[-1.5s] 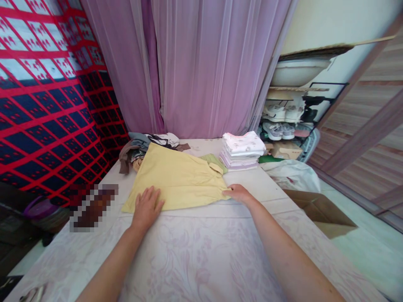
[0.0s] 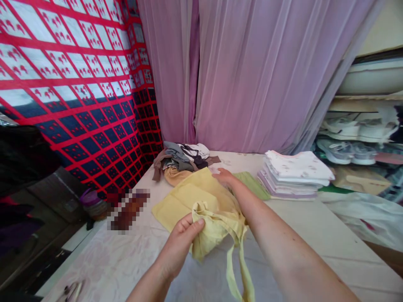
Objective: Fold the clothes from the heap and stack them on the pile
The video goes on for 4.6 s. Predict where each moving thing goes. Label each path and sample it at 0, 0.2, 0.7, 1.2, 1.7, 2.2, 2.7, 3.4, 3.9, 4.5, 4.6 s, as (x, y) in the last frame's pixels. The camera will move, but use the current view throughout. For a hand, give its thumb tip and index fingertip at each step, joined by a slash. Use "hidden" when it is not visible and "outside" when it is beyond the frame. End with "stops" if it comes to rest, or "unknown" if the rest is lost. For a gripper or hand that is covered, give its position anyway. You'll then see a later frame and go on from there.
yellow strappy top: (205, 210) (199, 208) (221, 200) (210, 212) (202, 221) (216, 219) (212, 222) (211, 221) (215, 222) stops
left hand: (206, 220)/(212, 221) (199, 218)/(206, 221) (176, 219)/(181, 219) unknown
right hand: (211, 177)/(214, 172) (208, 181)/(211, 177) (256, 164)/(253, 161) (256, 216)/(263, 232) (233, 185)/(233, 189) (253, 188)/(253, 182) (229, 194)/(231, 184) (229, 185)/(231, 178) (233, 185)/(238, 179) (261, 235)/(253, 228) (263, 258)/(256, 247)

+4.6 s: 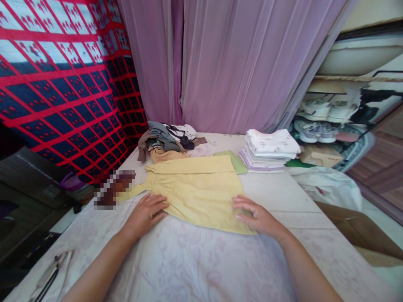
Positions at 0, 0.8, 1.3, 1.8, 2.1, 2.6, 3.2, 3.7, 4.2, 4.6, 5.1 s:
yellow strappy top: (198, 191) (197, 182) (196, 183) (196, 184) (196, 184) (196, 184) (194, 182) (195, 181) stops
left hand: (165, 213)/(169, 207) (165, 196)/(162, 198) (184, 208)/(187, 199) (188, 213)/(186, 197) (186, 211)/(183, 194) (160, 194)/(159, 195) (176, 200)/(178, 190) (175, 203)/(174, 193) (134, 194)/(132, 193) (133, 183)/(130, 182) (163, 180)/(161, 186)
right hand: (236, 217)/(231, 210) (242, 199)/(246, 207) (241, 200)/(241, 192) (240, 197)/(243, 201) (242, 197)/(243, 200) (244, 196)/(243, 196) (232, 198)/(230, 188) (222, 209)/(222, 195) stops

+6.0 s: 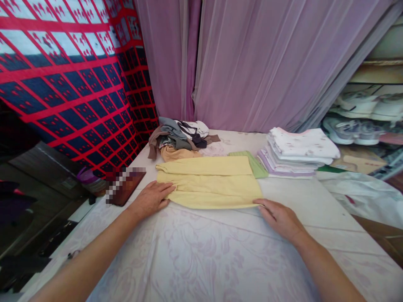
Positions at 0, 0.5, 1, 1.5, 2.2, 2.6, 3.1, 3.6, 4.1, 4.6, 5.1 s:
yellow strappy top: (209, 181) (207, 173) (206, 173) (207, 174) (212, 197) (213, 197) (212, 198) (213, 199) (212, 199) (210, 201) (208, 200)
left hand: (168, 201)/(176, 190) (175, 173)/(169, 179) (174, 176)/(170, 176) (173, 175)/(161, 162) (167, 192)/(164, 175) (209, 219)/(209, 199) (209, 221)/(211, 200) (210, 222)/(211, 201) (211, 222)/(210, 202) (204, 210)/(198, 193) (155, 184)/(153, 177)
right hand: (260, 208)/(254, 205) (249, 174)/(249, 175) (246, 175)/(250, 172) (245, 173)/(251, 179) (266, 200)/(270, 195) (250, 179)/(244, 175) (231, 173)/(230, 176) (212, 179)/(210, 171) (206, 176)/(205, 172) (203, 190)/(202, 180) (203, 197)/(203, 186)

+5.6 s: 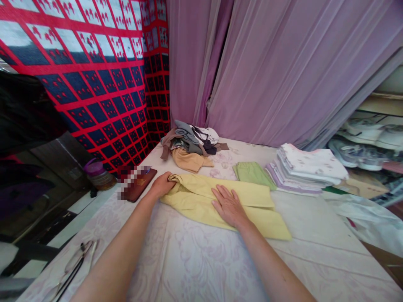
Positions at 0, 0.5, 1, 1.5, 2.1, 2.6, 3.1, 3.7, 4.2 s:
left hand: (175, 180)/(174, 181) (168, 181)/(171, 180) (194, 194)/(189, 181) (193, 190)/(191, 182) (203, 198)/(200, 186) (202, 198)/(199, 185) (203, 198)/(200, 185) (198, 194)/(199, 185) (213, 211)/(210, 196)

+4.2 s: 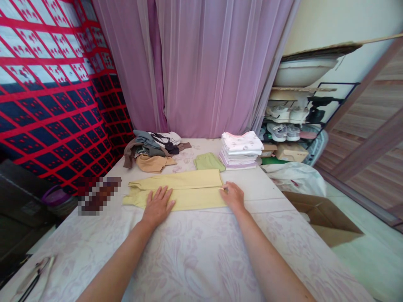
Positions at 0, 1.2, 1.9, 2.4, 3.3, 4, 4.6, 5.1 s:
left hand: (173, 201)/(172, 191) (162, 192)/(161, 191) (160, 191)/(160, 190) (182, 199)/(182, 189) (158, 197)/(156, 187) stops
right hand: (223, 190)/(223, 189) (218, 189)/(217, 188) (219, 188)/(219, 190) (188, 192)/(186, 182) (214, 186)/(214, 178) (214, 187)/(214, 180) (175, 184)/(175, 178) (200, 185)/(199, 179)

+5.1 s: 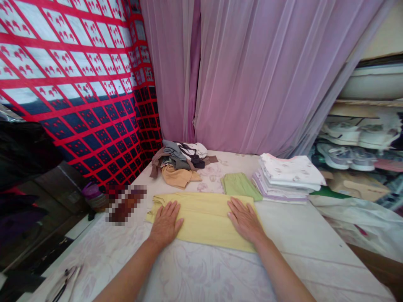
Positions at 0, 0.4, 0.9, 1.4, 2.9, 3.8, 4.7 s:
left hand: (181, 219)/(180, 205) (181, 219)/(179, 205) (181, 219)/(179, 205) (181, 219)/(179, 206) (181, 219)/(180, 206) (179, 217)/(180, 205) (158, 206)/(153, 205)
right hand: (229, 213)/(227, 202) (230, 213)/(228, 204) (241, 183)/(239, 176) (239, 183)/(243, 180) (226, 182)/(229, 177) (185, 208)/(186, 198) (179, 210)/(181, 199)

